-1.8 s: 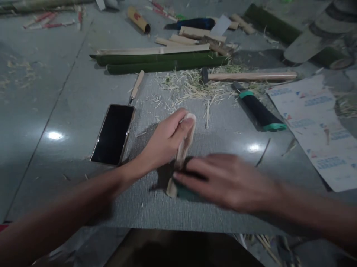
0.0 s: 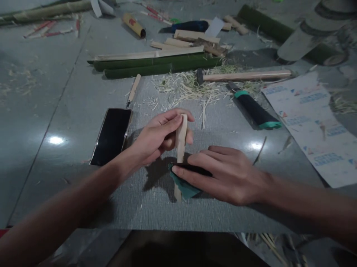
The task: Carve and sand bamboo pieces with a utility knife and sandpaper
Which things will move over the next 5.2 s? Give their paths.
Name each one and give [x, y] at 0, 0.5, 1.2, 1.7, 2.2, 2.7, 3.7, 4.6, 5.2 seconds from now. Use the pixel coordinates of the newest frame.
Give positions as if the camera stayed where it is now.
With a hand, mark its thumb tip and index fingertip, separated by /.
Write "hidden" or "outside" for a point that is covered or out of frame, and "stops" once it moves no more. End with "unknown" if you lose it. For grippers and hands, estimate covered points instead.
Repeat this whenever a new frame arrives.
carved pale bamboo piece: [181, 154] [181, 153] [174, 166] [172, 178] [175, 169] [174, 169] [175, 168] [177, 163] [177, 166]
folded maroon sandpaper with green backing: [189, 180] [188, 180] [187, 182] [188, 168] [186, 201] [183, 210] [183, 199] [184, 180] [183, 198]
left hand: [186, 112]/[192, 124] [188, 110]/[186, 127] [186, 109]/[179, 143] [194, 116]/[177, 143] [192, 114]/[179, 143] [193, 115]/[178, 143] [191, 115]/[177, 143] [189, 131]/[187, 137] [186, 134]/[191, 138]
right hand: [192, 175]/[176, 169] [192, 172]/[176, 167] [189, 178]/[174, 173] [190, 174]/[174, 168] [188, 186]/[174, 181] [188, 188]/[174, 182] [187, 187]/[173, 179] [187, 179]/[173, 175] [188, 180]/[174, 175]

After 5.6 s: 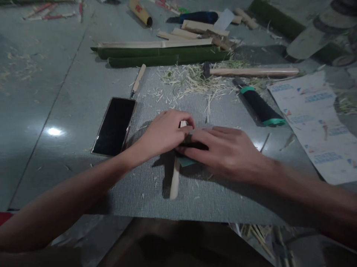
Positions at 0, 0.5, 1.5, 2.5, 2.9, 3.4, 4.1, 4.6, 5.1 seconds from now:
carved pale bamboo piece: [177, 163] [178, 164] [180, 155] [192, 147] [200, 137] stops
folded maroon sandpaper with green backing: [191, 154] [190, 153] [184, 175] [240, 133] [230, 143] [233, 146] [230, 146] stops
left hand: [190, 129]/[195, 135] [193, 128]/[194, 134] [193, 130]/[194, 135] [186, 113]/[185, 121] [203, 140]/[220, 120] [208, 145]/[216, 143] [205, 151]/[208, 153] [200, 151]/[203, 153] [205, 148]/[203, 152]
right hand: [190, 166]/[179, 163] [189, 169]/[177, 165] [189, 168]/[177, 165] [234, 113]/[223, 133] [222, 127]/[207, 141] [222, 131]/[211, 148] [222, 133]/[207, 147] [222, 133]/[206, 150] [220, 133]/[209, 150]

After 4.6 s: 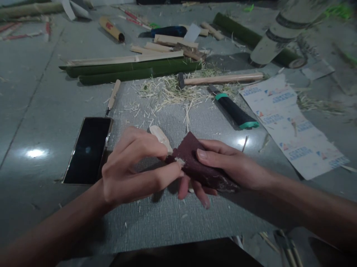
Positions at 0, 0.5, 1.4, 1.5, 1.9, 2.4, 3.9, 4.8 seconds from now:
folded maroon sandpaper with green backing: [201, 164] [202, 164] [201, 164] [201, 164] [201, 164] [201, 164] [201, 156] [201, 156]
left hand: [176, 168]/[177, 172] [179, 165]/[176, 171] [186, 169]/[176, 167] [185, 168]/[178, 165] [184, 166]/[178, 167] [184, 169]/[177, 166] [169, 155]/[183, 147] [171, 152]/[187, 144]
right hand: [192, 149]/[178, 169] [191, 149]/[181, 169] [191, 149]/[182, 167] [191, 148]/[181, 165] [191, 148]/[181, 168] [191, 148]/[181, 165] [190, 140]/[177, 149] [190, 139]/[181, 150]

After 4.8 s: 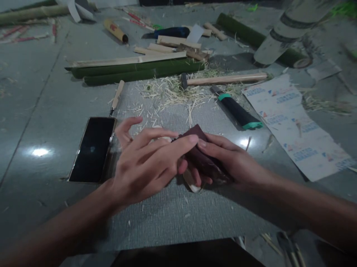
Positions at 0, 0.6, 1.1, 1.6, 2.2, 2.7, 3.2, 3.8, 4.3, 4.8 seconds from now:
carved pale bamboo piece: [186, 174] [186, 174] [177, 166] [158, 167] [157, 162] [159, 167] [160, 175] [161, 174] [162, 176] [165, 171]
folded maroon sandpaper with green backing: [205, 156] [204, 153] [214, 141] [234, 114] [210, 125] [202, 132] [191, 139] [196, 134] [189, 150] [193, 138]
left hand: [174, 152]/[191, 144] [165, 142]/[181, 125] [178, 172]/[178, 164] [181, 150]/[169, 168] [171, 142]/[184, 149] [177, 141]/[184, 153] [175, 140]/[173, 168] [175, 141]/[180, 162] [176, 141]/[177, 168] [177, 139]/[177, 167]
right hand: [194, 138]/[185, 149] [197, 136]/[184, 144] [213, 120]/[204, 143] [215, 119]/[216, 104] [206, 135]/[191, 124] [200, 139]/[184, 127] [193, 148]/[175, 138] [190, 146]/[177, 137] [192, 149]/[175, 141] [192, 144]/[177, 138]

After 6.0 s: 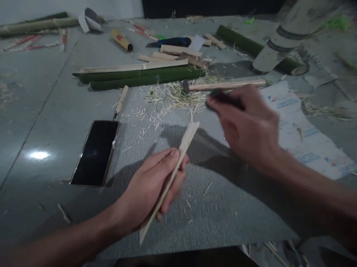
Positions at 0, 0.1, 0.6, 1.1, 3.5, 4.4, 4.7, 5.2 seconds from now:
carved pale bamboo piece: [170, 180] [175, 184] [175, 172] [178, 163] [177, 161] stops
folded maroon sandpaper with green backing: [224, 101] [224, 104] [218, 119] [216, 119] [197, 150] [214, 119] stops
left hand: [182, 149]/[187, 169] [185, 152]/[190, 174] [184, 153]/[185, 168] [187, 160]/[191, 158] [187, 156]/[185, 179] [187, 154]/[192, 169] [187, 153]/[195, 163] [185, 153]/[191, 161]
right hand: [211, 118]/[202, 113] [218, 113]/[206, 107] [213, 125]/[198, 114] [212, 126]/[198, 116] [199, 148]/[185, 141] [214, 132]/[197, 123] [214, 126]/[200, 115] [207, 131]/[200, 118]

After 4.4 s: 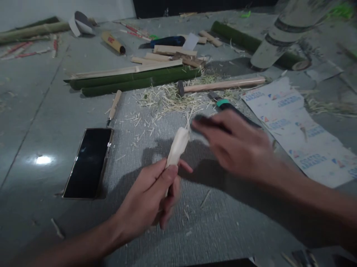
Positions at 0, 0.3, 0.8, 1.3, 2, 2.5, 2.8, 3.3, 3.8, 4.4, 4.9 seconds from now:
carved pale bamboo piece: [171, 166] [172, 167] [171, 168] [166, 173] [159, 176] [157, 174] [157, 175] [159, 175] [161, 179] [158, 180] [158, 181]
black and teal utility knife: [235, 112] [235, 112] [235, 112] [232, 112] [221, 135] [212, 152] [212, 152] [208, 157] [206, 158] [212, 154] [216, 161]
left hand: [181, 163]/[188, 178] [181, 162]/[191, 172] [179, 162]/[186, 170] [174, 156]/[184, 168] [166, 150]/[175, 163] [164, 149]/[172, 164] [165, 150]/[172, 168] [165, 150]/[174, 168] [167, 155]/[175, 172] [170, 159]/[172, 177] [171, 163]/[172, 174]
right hand: [209, 138]/[192, 128] [209, 131]/[195, 119] [203, 136]/[195, 122] [227, 116]/[225, 103] [211, 139]/[209, 134] [202, 154]/[198, 148] [201, 154]/[198, 148] [197, 159]/[201, 162] [195, 166]/[194, 158] [198, 163]/[196, 143] [199, 170]/[204, 164]

